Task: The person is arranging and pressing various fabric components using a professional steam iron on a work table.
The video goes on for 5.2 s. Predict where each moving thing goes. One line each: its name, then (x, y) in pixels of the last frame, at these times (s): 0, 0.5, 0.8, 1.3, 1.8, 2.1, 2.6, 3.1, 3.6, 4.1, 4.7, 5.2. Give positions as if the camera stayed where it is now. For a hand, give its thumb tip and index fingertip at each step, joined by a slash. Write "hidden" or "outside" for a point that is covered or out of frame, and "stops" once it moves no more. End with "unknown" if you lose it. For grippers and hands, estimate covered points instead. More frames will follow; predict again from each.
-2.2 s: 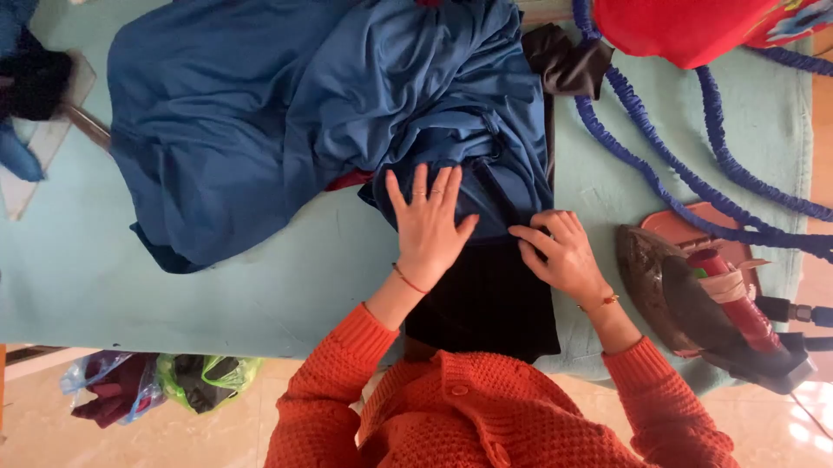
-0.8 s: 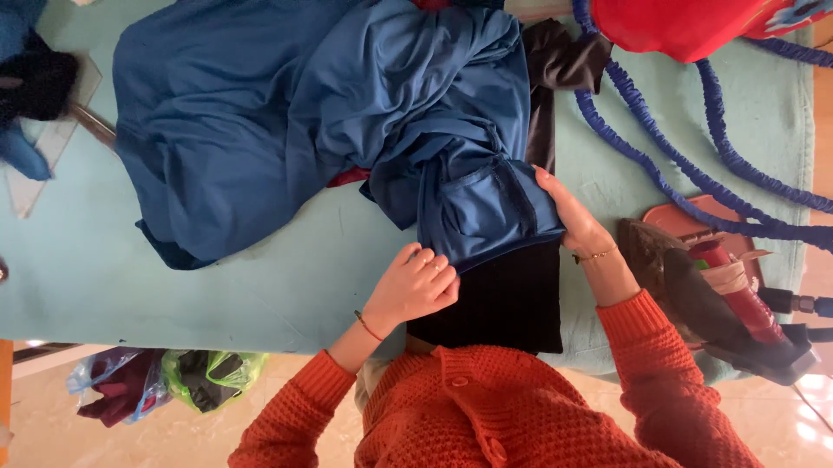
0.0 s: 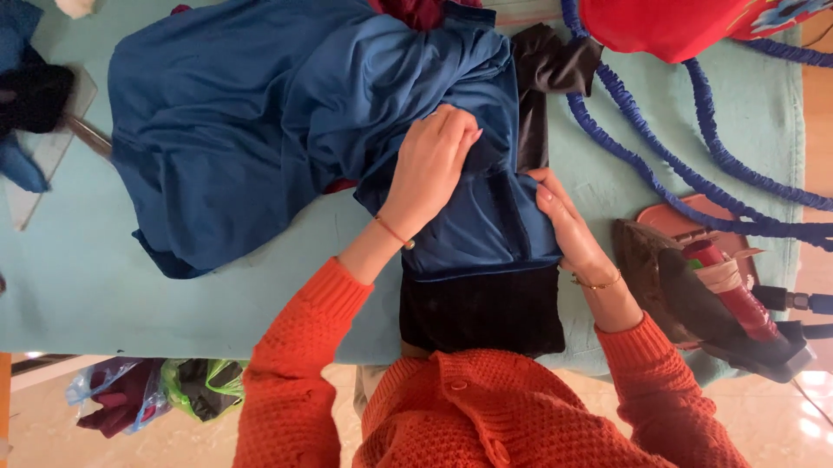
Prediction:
blue velvet garment: (332, 124) (329, 125) (326, 124) (322, 129) (321, 127) (320, 128) (325, 129) (324, 129) (321, 129) (322, 126) (301, 126) (301, 126)
dark pressing cloth: (549, 68) (549, 68) (549, 68) (549, 68) (549, 68) (549, 68) (549, 68) (549, 68) (553, 66) (613, 128) (656, 183) (632, 198)
left hand: (483, 129)/(468, 139) (494, 252)/(488, 234) (471, 242)/(485, 233) (464, 251)/(464, 251) (475, 197)/(477, 209) (458, 218)/(463, 221) (498, 255)/(476, 255) (519, 210)/(499, 157) (543, 236)/(537, 175) (528, 199)/(518, 161) (573, 171)/(605, 164) (643, 177)/(624, 165)
right hand: (541, 186)/(521, 184) (557, 176)/(550, 183) (554, 173)/(548, 184) (508, 252)/(514, 225) (553, 214)/(544, 211) (562, 223)/(544, 214) (559, 252)/(555, 237) (538, 189)/(529, 171) (528, 157)/(540, 153) (616, 121)/(629, 104) (672, 143)/(664, 132) (614, 176)/(624, 166)

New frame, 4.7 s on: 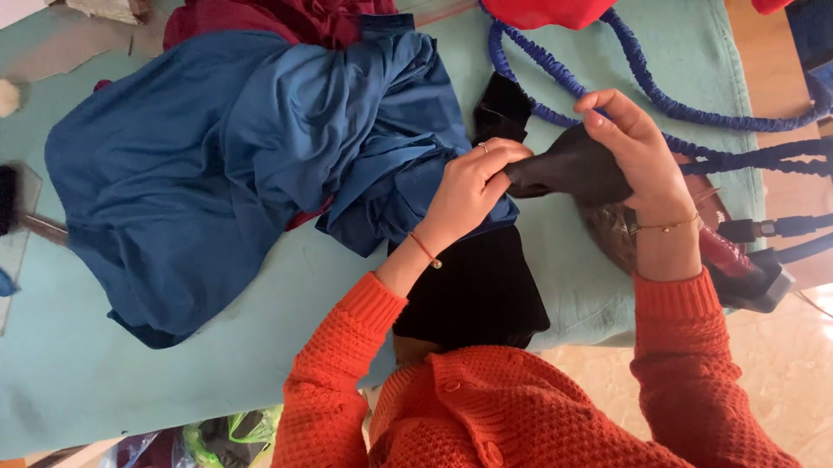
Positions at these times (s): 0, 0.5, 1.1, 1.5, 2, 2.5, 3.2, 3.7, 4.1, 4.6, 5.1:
dark pressing cloth: (573, 166) (534, 197) (478, 193) (472, 216) (446, 215) (359, 204) stops
steam iron with red handle: (696, 247) (696, 247) (696, 247) (696, 247) (660, 243) (541, 236) (550, 240) (498, 171) (540, 229) (516, 183) (609, 255)
left hand: (507, 163)/(534, 151) (563, 161)/(544, 152) (381, 100)/(400, 101) (484, 217)/(479, 169) (458, 182)/(443, 144) (453, 271)/(435, 233) (450, 271)/(431, 235) (450, 272)/(428, 234) (448, 269)/(425, 234) (438, 268)/(423, 257) (490, 301)/(487, 271)
right hand: (595, 114)/(586, 105) (546, 160)/(553, 148) (552, 270)/(527, 259) (563, 247)/(563, 213) (649, 224)/(651, 191) (510, 209)/(540, 202) (520, 228)/(557, 213) (464, 130)/(503, 131) (510, 225)/(547, 204) (479, 162)/(512, 148) (598, 240)/(621, 221)

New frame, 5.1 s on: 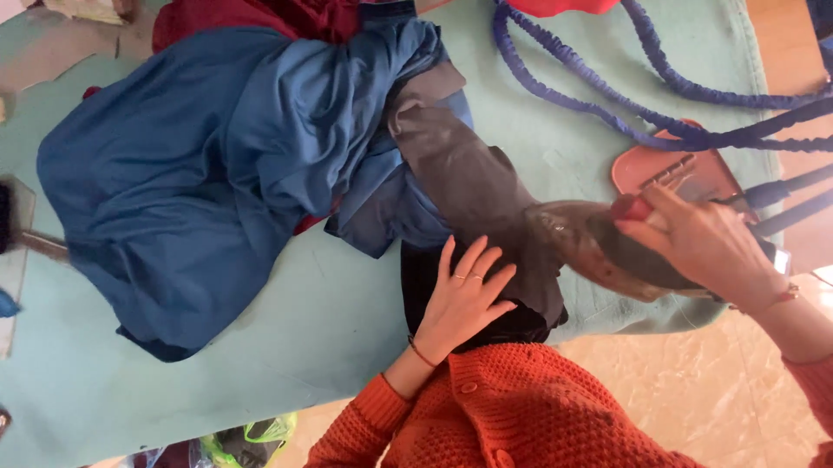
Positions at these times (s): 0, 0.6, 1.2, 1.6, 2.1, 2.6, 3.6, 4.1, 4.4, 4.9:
blue velvet garment: (247, 169) (247, 169) (271, 169) (269, 171) (264, 169) (265, 162) (250, 180) (244, 193) (246, 199) (251, 190)
dark pressing cloth: (475, 189) (485, 190) (533, 54) (519, 40) stops
steam iron with red handle: (631, 244) (700, 220) (708, 218) stops
left hand: (515, 300)/(510, 269) (520, 271)/(505, 275) (483, 226)/(475, 208) (461, 219)/(460, 221) (429, 118)/(428, 114) (349, 57)/(373, 83) (309, 226)/(345, 192) (310, 223)/(355, 194) (300, 215)/(339, 199) (361, 227)/(334, 209)
right hand: (625, 231)/(649, 211) (681, 196)/(713, 151) (682, 19)/outside (513, 225)/(511, 204) (488, 108)/(480, 100) outside (393, 173)/(383, 195) (412, 88)/(408, 108) (420, 72)/(429, 89) (464, 125)/(461, 98)

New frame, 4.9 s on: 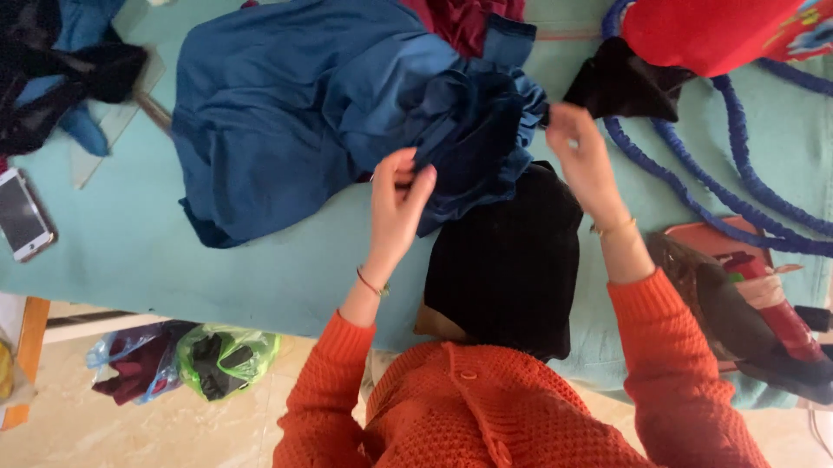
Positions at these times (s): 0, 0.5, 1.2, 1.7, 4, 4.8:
blue velvet garment: (349, 117) (340, 121) (306, 117) (306, 117) (306, 117) (288, 107)
black padded pressing block: (502, 266) (500, 270) (506, 267) (452, 290) (416, 287) (387, 287)
left hand: (433, 173)/(414, 153) (366, 155)/(368, 159) (438, 335)/(426, 301) (344, 264)/(328, 245) (328, 270)/(315, 288) (403, 88)/(367, 77)
right hand: (550, 130)/(555, 107) (535, 211)/(540, 200) (612, 255)/(588, 247) (495, 303)/(502, 308) (508, 254)/(520, 237) unknown

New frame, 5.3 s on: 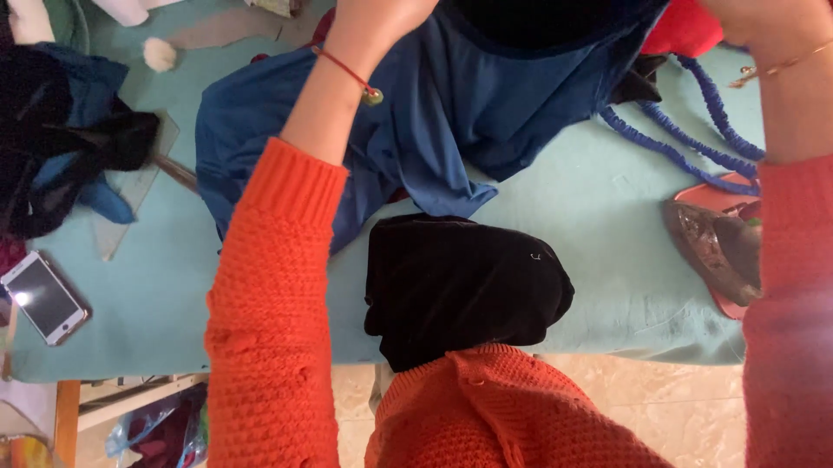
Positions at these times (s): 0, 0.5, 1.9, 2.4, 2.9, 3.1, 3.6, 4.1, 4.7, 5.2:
blue velvet garment: (398, 125) (434, 111) (378, 104) (180, 326) (254, 283) (368, 275) (328, 256) (319, 252) (345, 258) (329, 248)

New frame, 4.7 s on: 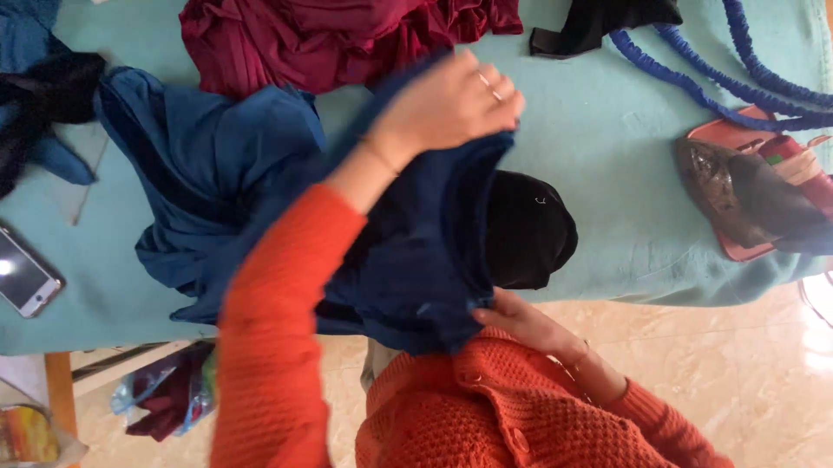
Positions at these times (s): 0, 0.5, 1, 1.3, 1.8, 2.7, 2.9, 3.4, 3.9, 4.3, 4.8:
blue velvet garment: (332, 214) (313, 204) (316, 212) (318, 219) (307, 229) (303, 206) (303, 203) (192, 189) (234, 191) stops
black padded pressing block: (527, 231) (527, 231) (527, 231) (527, 231) (527, 231) (527, 231) (527, 231) (527, 231) (470, 219) (474, 191) (487, 194)
left hand: (518, 116)/(507, 95) (431, 215)/(417, 180) (468, 239)/(437, 219) (450, 224)/(438, 217) (379, 214)/(387, 214) (405, 205)/(413, 198) (399, 215)/(401, 190) (4, 132)/(12, 112) (376, 139)/(368, 116) (478, 141)/(436, 122) (473, 187)/(465, 200)
right hand: (474, 315)/(462, 311) (533, 283)/(518, 277) (482, 157)/(474, 147) (459, 170)/(445, 156) (452, 147)/(446, 155) (446, 133)/(452, 147) (457, 121)/(452, 129) (568, 199)/(575, 174) (547, 239)/(553, 227) (575, 128)/(567, 119) (643, 110)/(640, 146)

